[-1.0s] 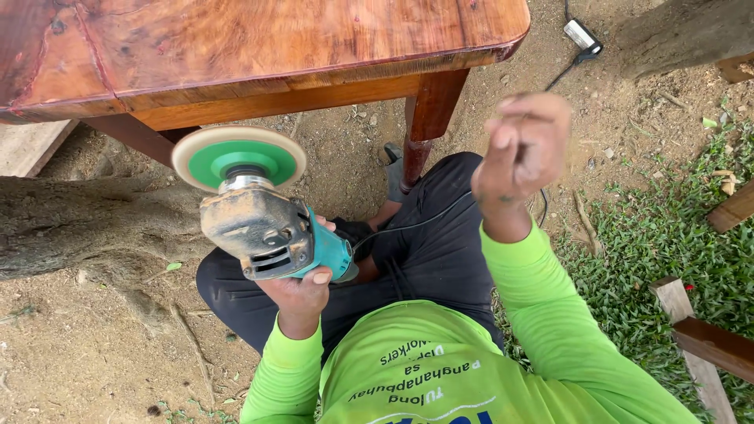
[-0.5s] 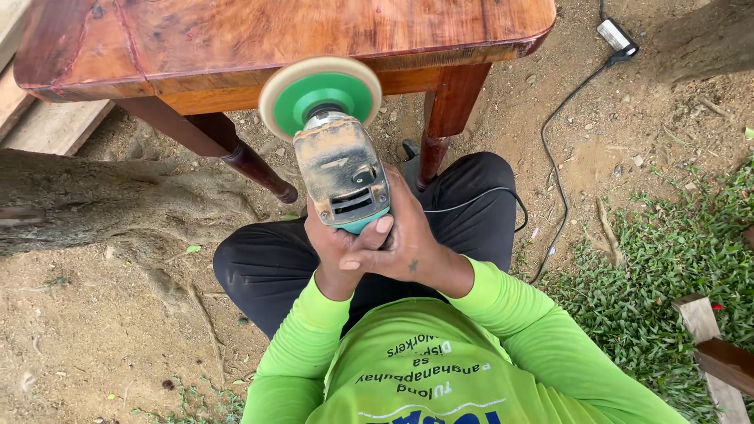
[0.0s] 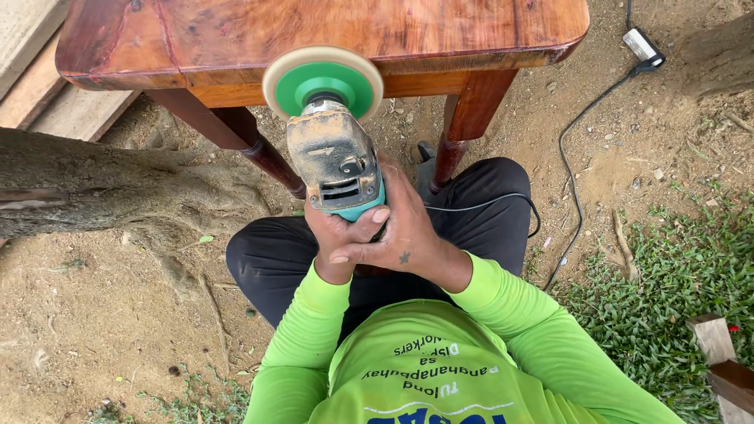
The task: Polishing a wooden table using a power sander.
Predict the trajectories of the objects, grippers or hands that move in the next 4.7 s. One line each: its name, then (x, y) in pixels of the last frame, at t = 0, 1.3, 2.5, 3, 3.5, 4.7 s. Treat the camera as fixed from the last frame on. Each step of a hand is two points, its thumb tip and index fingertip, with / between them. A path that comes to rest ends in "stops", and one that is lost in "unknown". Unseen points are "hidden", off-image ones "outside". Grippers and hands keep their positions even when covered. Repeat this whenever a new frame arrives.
teal power sander with green disc: (333, 147) (425, 133) (436, 126) (543, 196) (519, 202) (487, 182)
left hand: (381, 208)/(358, 164) (458, 202)/(408, 143) (472, 194)/(421, 138) (524, 249)/(487, 178) (514, 270)/(478, 194) (491, 263)/(460, 187)
right hand: (335, 263)/(363, 153) (398, 227)/(423, 154) (409, 222)/(431, 148) (480, 268)/(497, 190) (463, 288)/(483, 199) (495, 286)/(493, 199)

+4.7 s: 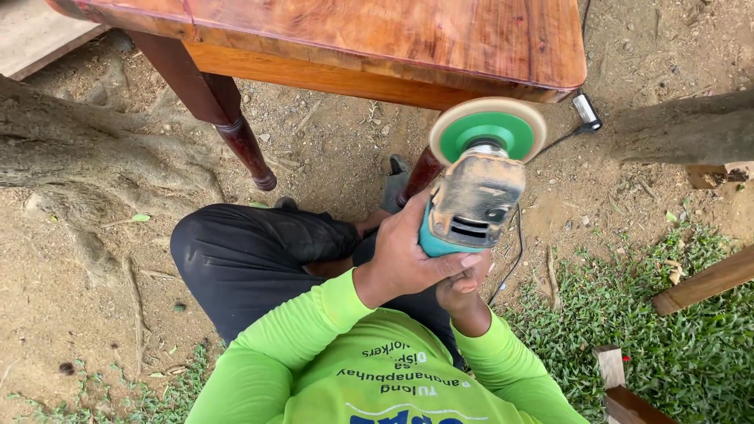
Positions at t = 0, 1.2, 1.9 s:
teal power sander with green disc: (476, 188) (283, 118) (260, 132)
left hand: (475, 263)/(451, 188) (332, 184)/(310, 144) (322, 187)/(305, 153)
right hand: (471, 288)/(472, 208) (287, 236)/(320, 145) (279, 242)/(308, 145)

